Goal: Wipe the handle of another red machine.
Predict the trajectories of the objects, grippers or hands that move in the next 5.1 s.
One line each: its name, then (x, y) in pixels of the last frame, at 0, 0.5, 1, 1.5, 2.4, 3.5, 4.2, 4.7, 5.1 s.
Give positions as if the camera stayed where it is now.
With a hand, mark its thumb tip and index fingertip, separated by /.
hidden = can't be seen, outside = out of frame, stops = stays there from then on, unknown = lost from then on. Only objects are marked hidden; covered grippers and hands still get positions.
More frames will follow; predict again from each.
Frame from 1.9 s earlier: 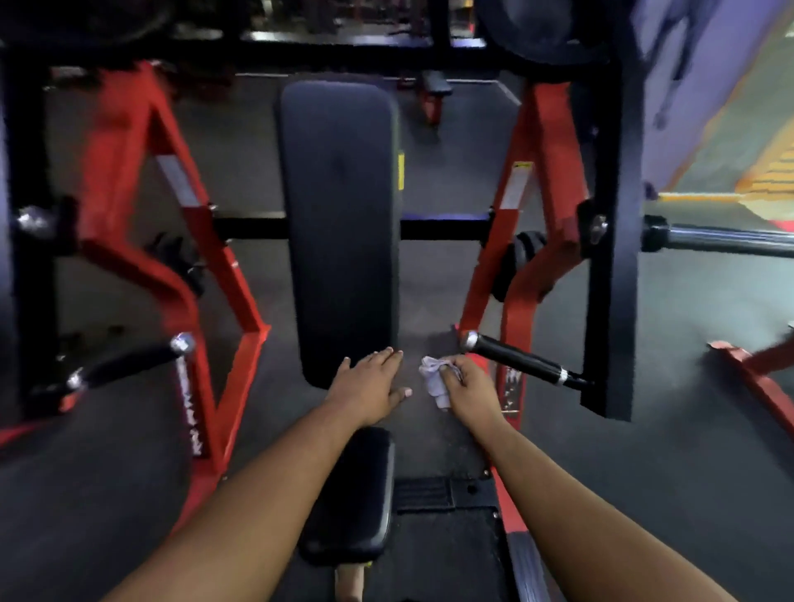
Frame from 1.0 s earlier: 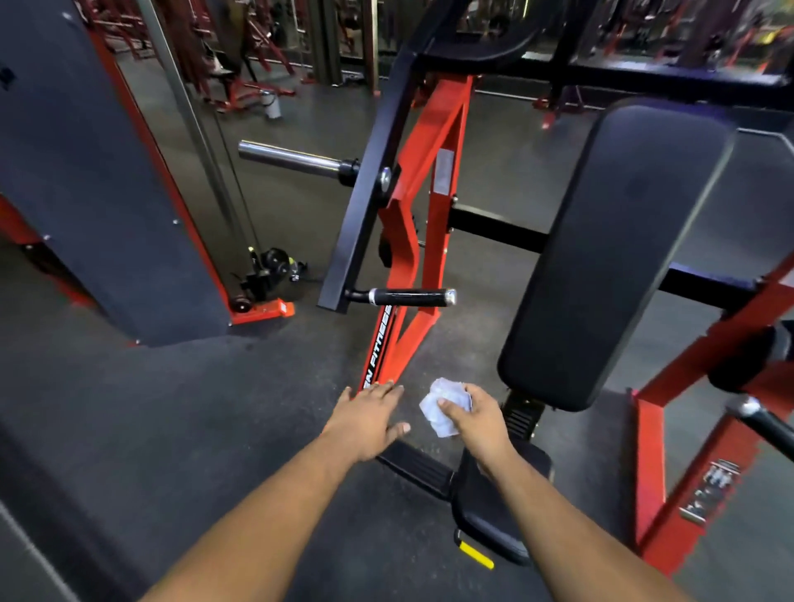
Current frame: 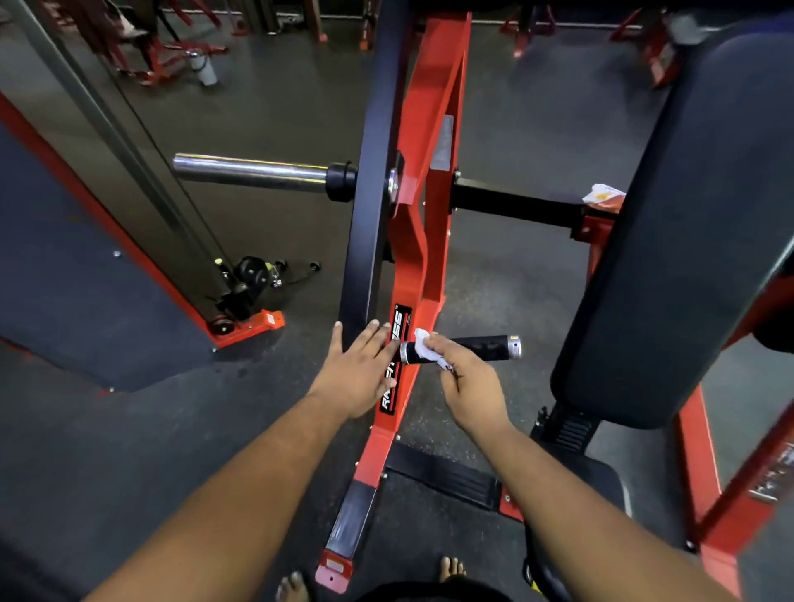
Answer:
white cleaning wipe: (429, 349) (415, 356) (426, 326) (432, 342) (478, 334) (423, 356) (440, 370) (431, 340) (470, 336)
left hand: (394, 374)/(394, 333) (370, 371)/(389, 337) (375, 361)/(396, 331) stops
right hand: (446, 366)/(430, 341) (422, 376)/(417, 349) (430, 356)/(428, 324) (439, 377)/(437, 345) (471, 371)/(477, 337) (418, 381)/(425, 351) (433, 387)/(455, 363) (417, 370)/(425, 339) (454, 369)/(462, 333)

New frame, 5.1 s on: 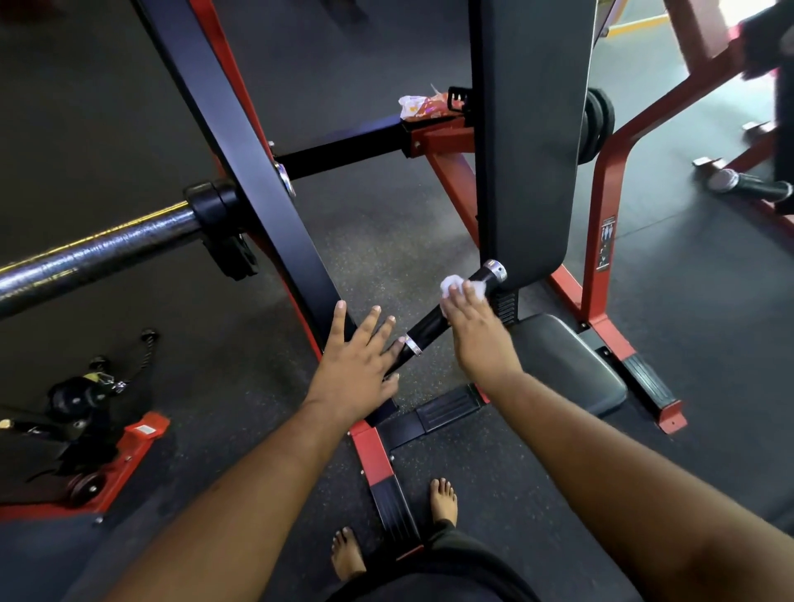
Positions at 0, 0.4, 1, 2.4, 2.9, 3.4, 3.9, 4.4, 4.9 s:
white cleaning wipe: (458, 288) (461, 282) (445, 303) (496, 320) (437, 348) (478, 309) (487, 306) (447, 298) (435, 329)
right hand: (466, 326)/(449, 290) (475, 311)/(459, 285) (470, 322)/(444, 299) (511, 323)/(504, 310) (437, 359)/(429, 343) (476, 302)/(475, 306) (501, 291)/(485, 286) (489, 288)/(446, 298) (451, 324)/(439, 322)

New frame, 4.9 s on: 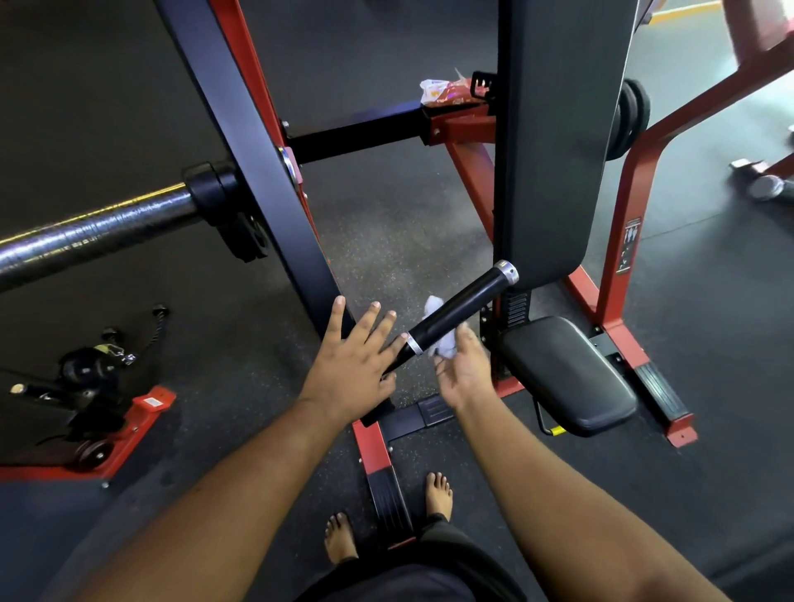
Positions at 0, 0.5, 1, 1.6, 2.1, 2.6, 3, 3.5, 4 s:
white cleaning wipe: (439, 329) (497, 299) (427, 321) (463, 288) (485, 265) (485, 272) (405, 344) (425, 316) (470, 285)
right hand: (456, 325)/(443, 322) (509, 305)/(503, 298) (440, 351)/(425, 321) (474, 317)/(456, 290) (497, 287)/(481, 264) (507, 279)/(482, 261) (421, 347)/(396, 328) (424, 346)/(406, 317) (481, 321)/(463, 287)

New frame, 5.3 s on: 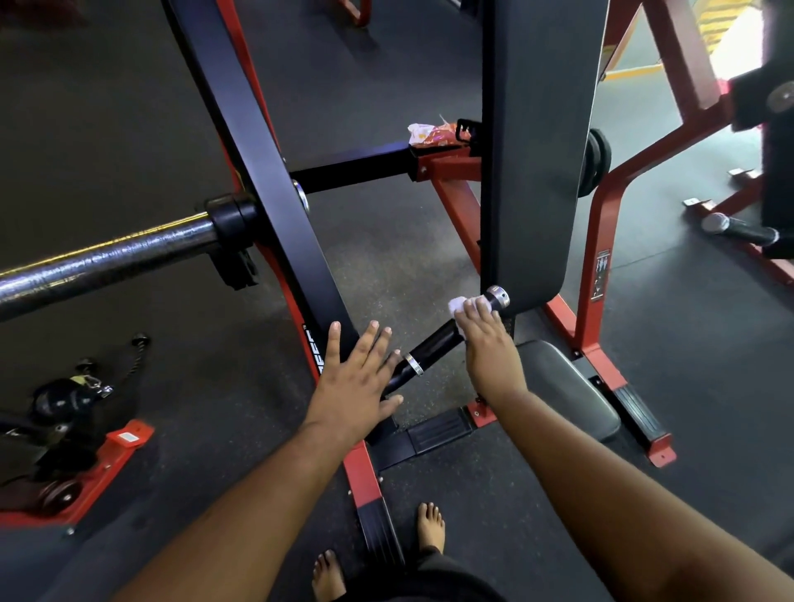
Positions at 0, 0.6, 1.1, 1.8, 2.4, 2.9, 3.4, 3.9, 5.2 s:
white cleaning wipe: (462, 307) (484, 291) (440, 354) (468, 342) (438, 386) (463, 316) (502, 321) (486, 338) (433, 331)
right hand: (477, 338)/(462, 308) (491, 311)/(477, 287) (458, 373)/(442, 346) (477, 371)/(479, 330) (444, 395)/(438, 378) (481, 318)/(466, 314) (502, 323)/(492, 319) (490, 347)/(481, 341) (459, 351)/(437, 326)

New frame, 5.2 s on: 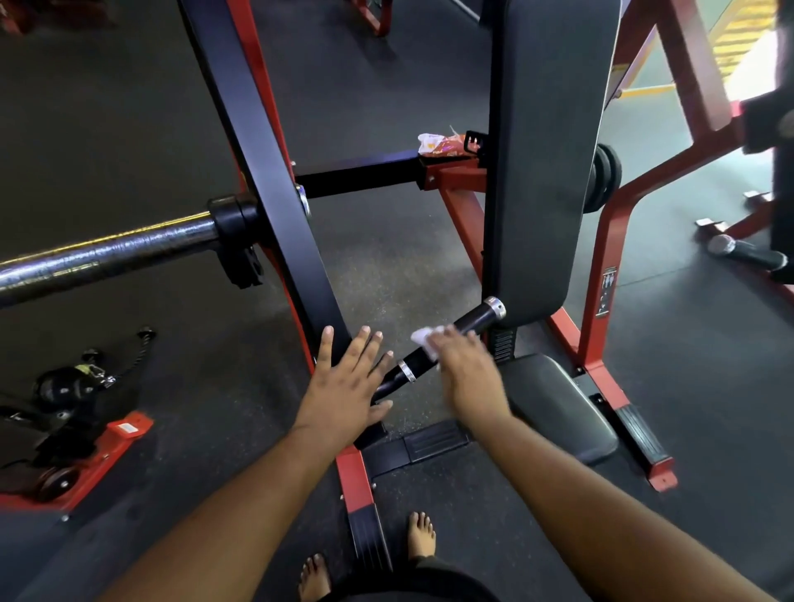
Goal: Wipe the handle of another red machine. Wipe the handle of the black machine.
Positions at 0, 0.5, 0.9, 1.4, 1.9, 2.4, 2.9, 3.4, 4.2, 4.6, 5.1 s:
white cleaning wipe: (427, 339) (407, 356) (466, 306) (373, 393) (81, 541) outside outside outside outside outside outside
left hand: (392, 397)/(390, 344) (383, 400)/(378, 348) (388, 396)/(381, 346) (343, 501)/(336, 420) outside/(33, 556) outside outside outside outside outside outside
right hand: (452, 360)/(431, 333) (421, 400)/(401, 366) (501, 355)/(478, 311) (390, 421)/(371, 387) (81, 535)/(78, 519) outside outside outside outside outside outside

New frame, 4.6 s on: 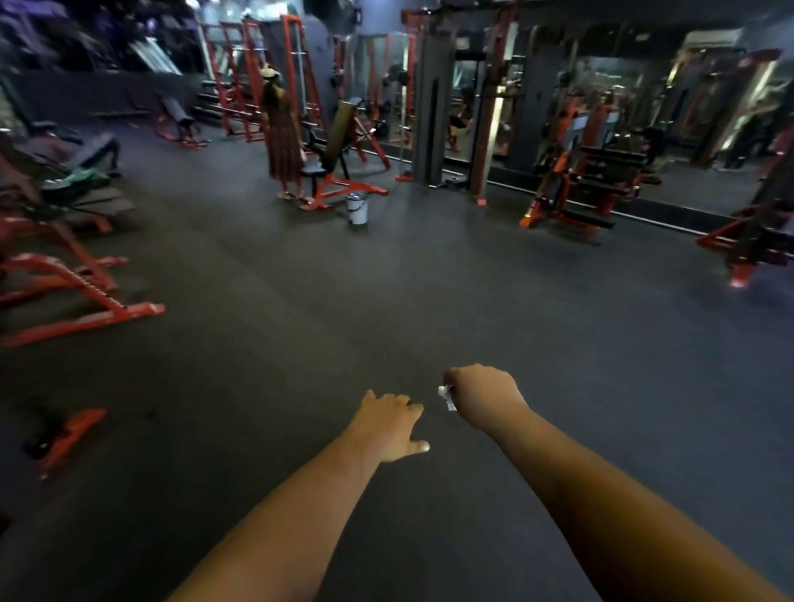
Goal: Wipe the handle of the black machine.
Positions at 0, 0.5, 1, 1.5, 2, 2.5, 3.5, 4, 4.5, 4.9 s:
white cleaning wipe: (447, 397) (343, 310) (265, 276) (169, 237) (96, 182) (51, 144) outside outside outside outside
left hand: (428, 444)/(417, 403) (342, 345)/(325, 322) (271, 309)/(244, 293) (180, 265)/(156, 250) (98, 199)/(75, 181) (58, 158)/(33, 140) outside outside outside outside
right hand: (459, 393)/(454, 399) (352, 302)/(344, 308) (270, 272)/(269, 278) (172, 231)/(169, 235) (99, 175)/(97, 177) (55, 145)/(53, 146) (7, 130)/outside outside outside outside

